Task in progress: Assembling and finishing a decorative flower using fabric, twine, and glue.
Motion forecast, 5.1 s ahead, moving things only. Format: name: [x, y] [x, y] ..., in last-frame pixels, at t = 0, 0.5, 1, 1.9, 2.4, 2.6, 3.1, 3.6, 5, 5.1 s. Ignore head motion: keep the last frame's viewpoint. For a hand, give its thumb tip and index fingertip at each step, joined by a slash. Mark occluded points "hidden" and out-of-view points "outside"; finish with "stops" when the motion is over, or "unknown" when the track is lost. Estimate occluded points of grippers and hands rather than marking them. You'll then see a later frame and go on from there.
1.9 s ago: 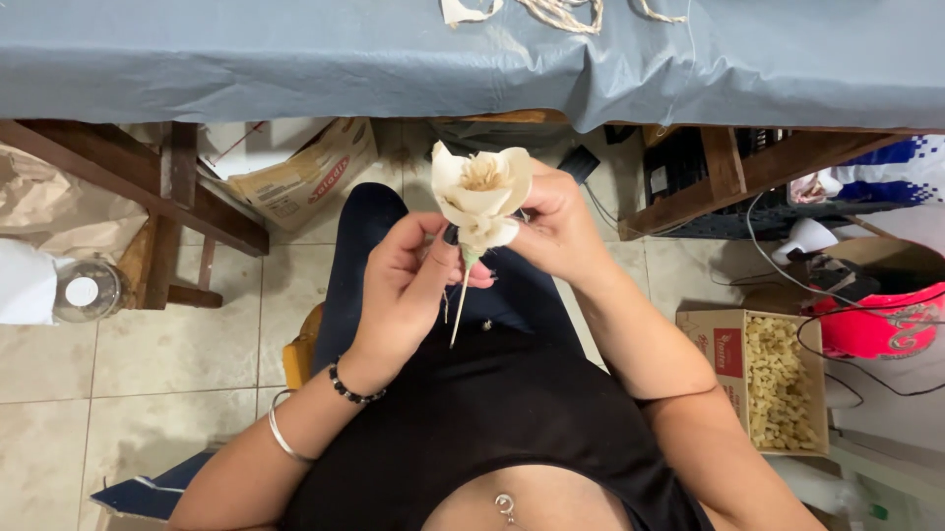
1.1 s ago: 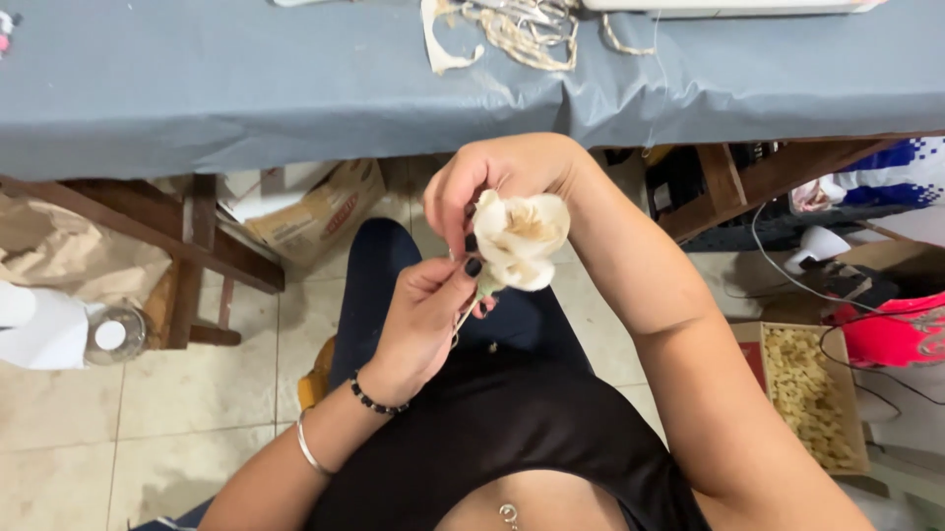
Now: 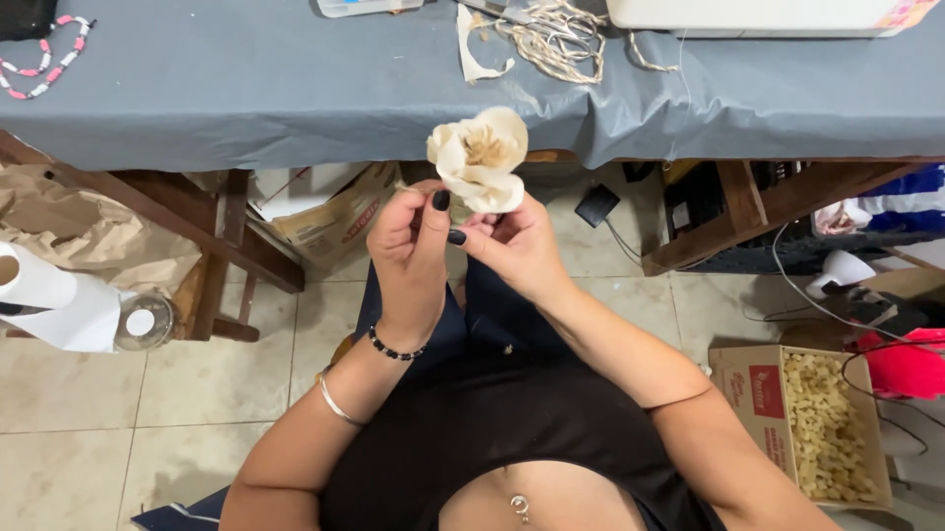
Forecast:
cream fabric flower on a wooden stick: [477, 168] [445, 147] [471, 143] [473, 142] [464, 125] [466, 125] [457, 110] [457, 120] [431, 148] [430, 143]
short piece of jute twine: [421, 189] [390, 189] [399, 195] [450, 206] [449, 180] [455, 181] [462, 192] [462, 195] [443, 215] [442, 211]
left hand: [443, 196]/[452, 214] [442, 194]/[432, 196] [448, 204]/[444, 201] [451, 227]/[442, 211] [430, 181]/[422, 170] [448, 191]/[433, 169] [458, 196]/[461, 181] [393, 159]/[427, 158] [417, 216]/[410, 205] [458, 234]/[427, 209]
right hand: [457, 232]/[470, 211] [450, 214]/[451, 189] [462, 207]/[464, 195] [482, 188]/[489, 179] [476, 176]/[485, 170] [473, 175]/[483, 171] [464, 173]/[472, 162] [470, 180]/[477, 170] [447, 209]/[452, 196] [449, 205]/[453, 191]

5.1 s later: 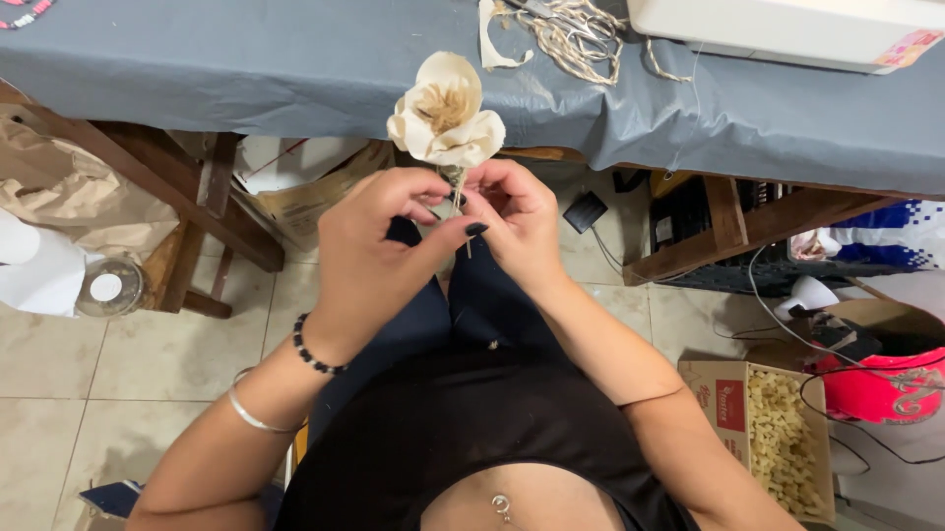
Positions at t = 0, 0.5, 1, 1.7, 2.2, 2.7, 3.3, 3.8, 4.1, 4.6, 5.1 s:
cream fabric flower on a wooden stick: [447, 125] [465, 76] outside outside outside [432, 3] outside [378, 14] [382, 13] outside outside
short piece of jute twine: [456, 195] [402, 126] hidden hidden [420, 63] [420, 40] [403, 45] [400, 60] [407, 52] [394, 76] [400, 38]
left hand: [474, 218]/[446, 190] [464, 163]/[465, 148] outside/[423, 3] outside/[425, 6] outside/[421, 12] [400, 37]/[403, 49] [402, 68]/[407, 35] [379, 67]/[382, 89] [399, 96]/[408, 90] [391, 32]/[408, 35] [376, 25]/[384, 38]
right hand: [461, 191]/[465, 177] [461, 168]/[470, 141] [433, 14]/outside [437, 23]/[434, 13] [435, 58]/[436, 29] [412, 76]/[420, 46] [418, 66]/[411, 46] [415, 78]/[435, 61] [423, 84]/[440, 66] [401, 77]/[413, 57] [422, 49]/[424, 43]

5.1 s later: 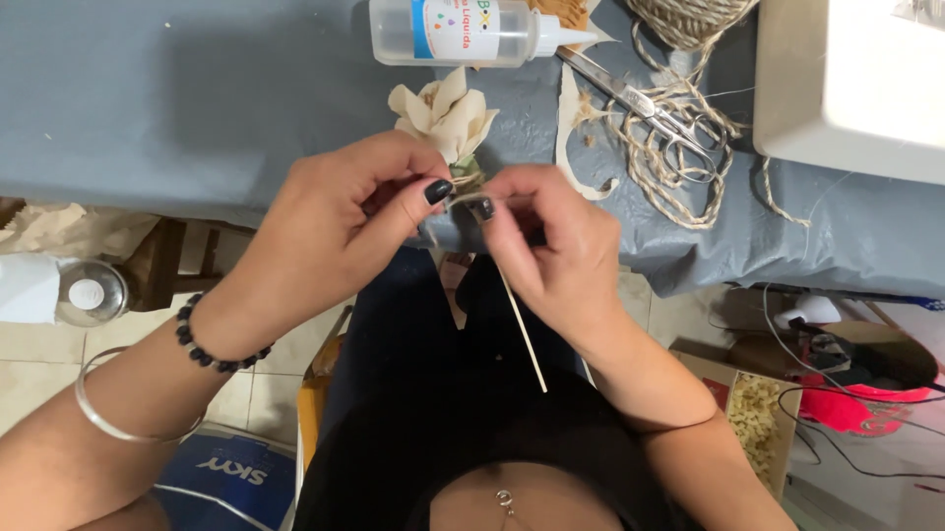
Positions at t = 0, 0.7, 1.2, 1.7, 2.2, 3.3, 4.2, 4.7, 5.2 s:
short piece of jute twine: [462, 196] [484, 184] [480, 195] [477, 176] [478, 191] [464, 200] [450, 194] [453, 186] [463, 196]
left hand: [433, 190]/[442, 199] [459, 206]/[475, 200] [454, 201]/[464, 204] [451, 201]/[460, 205] [444, 203]/[460, 202] [430, 205]/[434, 198] [399, 191]/[406, 191] [377, 176]/[393, 186] [433, 225]/[464, 198]
right hand: [489, 204]/[493, 198] [513, 138]/[516, 99] [489, 215]/[543, 167] [478, 204]/[479, 182] [478, 213]/[482, 205] [492, 213]/[498, 204] [513, 212]/[523, 225] [525, 181]/[534, 190] [463, 235]/[478, 227]

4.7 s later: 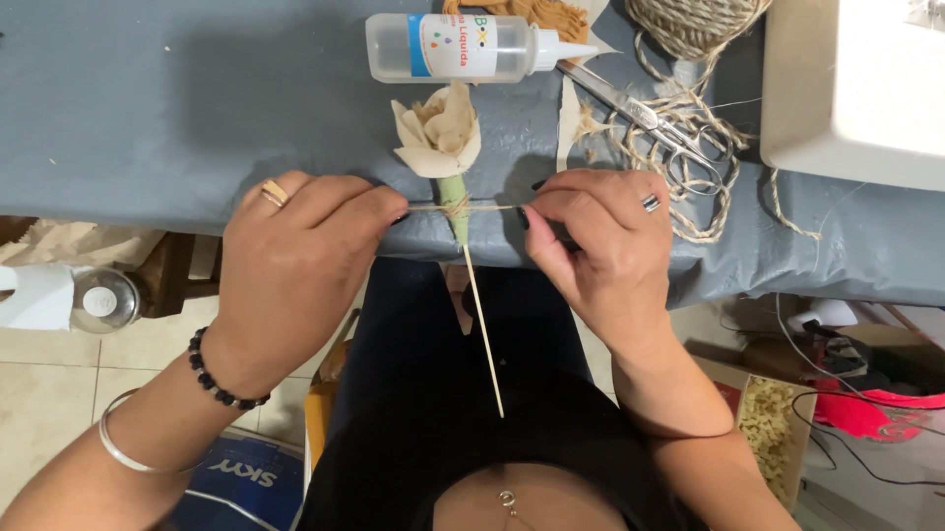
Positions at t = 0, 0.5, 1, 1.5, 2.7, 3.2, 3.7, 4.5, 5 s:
short piece of jute twine: [456, 208] [466, 220] [442, 208] [439, 218] [446, 216] [460, 214] [459, 208] stops
left hand: [380, 199]/[396, 208] [436, 249]/[467, 221] [424, 243]/[451, 222] [420, 226]/[414, 217] [432, 231]/[446, 226] [408, 225]/[423, 215] [390, 219]/[402, 209] [400, 210]/[419, 213] [419, 215]/[431, 212]
right hand: [529, 202]/[538, 211] [466, 261]/[481, 251] [471, 225]/[441, 201] [449, 232]/[450, 214] [457, 226]/[457, 213] [507, 208]/[510, 211] [569, 173]/[564, 176] [495, 196]/[503, 199] [489, 188]/[497, 177]

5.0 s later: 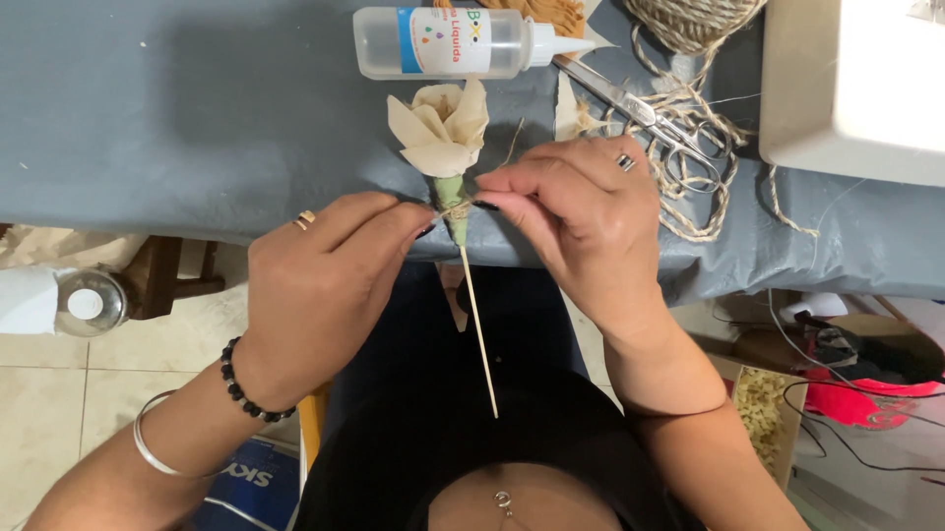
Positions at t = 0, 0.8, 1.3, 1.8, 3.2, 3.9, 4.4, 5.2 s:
cream fabric flower on a wooden stick: [442, 149] [439, 142] [450, 149] [449, 154] [634, 443] [777, 412] [739, 483] [601, 413]
short piece of jute twine: [458, 209] [458, 205] [464, 212] [462, 220] [582, 494] [608, 470] outside [581, 463]
left hand: [409, 219]/[422, 215] [413, 213]/[419, 206] [429, 224]/[420, 204] [421, 225]/[440, 223] [545, 481]/[539, 461] [542, 492]/[557, 479] [455, 521]/[491, 477] [578, 420]/[563, 390]
right hand: [482, 192]/[490, 179] [491, 253]/[504, 249] [478, 239]/[496, 233] [480, 232]/[484, 223] [767, 517]/[710, 471] [711, 457]/[708, 401] outside/[683, 467] [617, 484]/[654, 487]

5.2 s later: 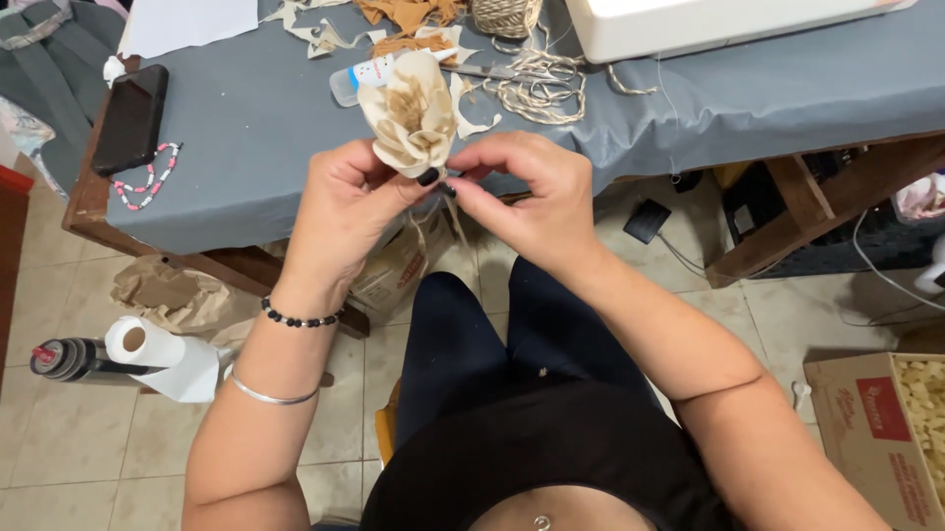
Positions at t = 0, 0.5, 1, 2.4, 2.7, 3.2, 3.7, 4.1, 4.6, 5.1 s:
cream fabric flower on a wooden stick: [413, 130] [435, 115] [444, 130] [416, 143] [350, 123] [281, 78] outside outside outside outside
short piece of jute twine: [439, 192] [442, 181] [447, 191] [445, 196] [388, 183] [320, 142] [259, 59] outside outside outside
metal scissors: [509, 75] [509, 75] [509, 75] [509, 75] [509, 75] [509, 73] [511, 33] outside [482, 19] [484, 30]
left hand: [437, 175]/[424, 161] [447, 196]/[434, 150] [459, 199]/[447, 148] [436, 194]/[433, 174] [382, 170]/[371, 153] [321, 120]/[310, 88] [263, 38]/[262, 5] outside outside outside
right hand: [447, 180]/[453, 159] [454, 184]/[455, 177] [458, 178]/[463, 187] [459, 189]/[460, 183] [505, 158]/[494, 150] [557, 78]/[527, 59] [555, 2]/[567, 5] [523, 21]/outside [520, 58]/outside [517, 67]/[541, 2]

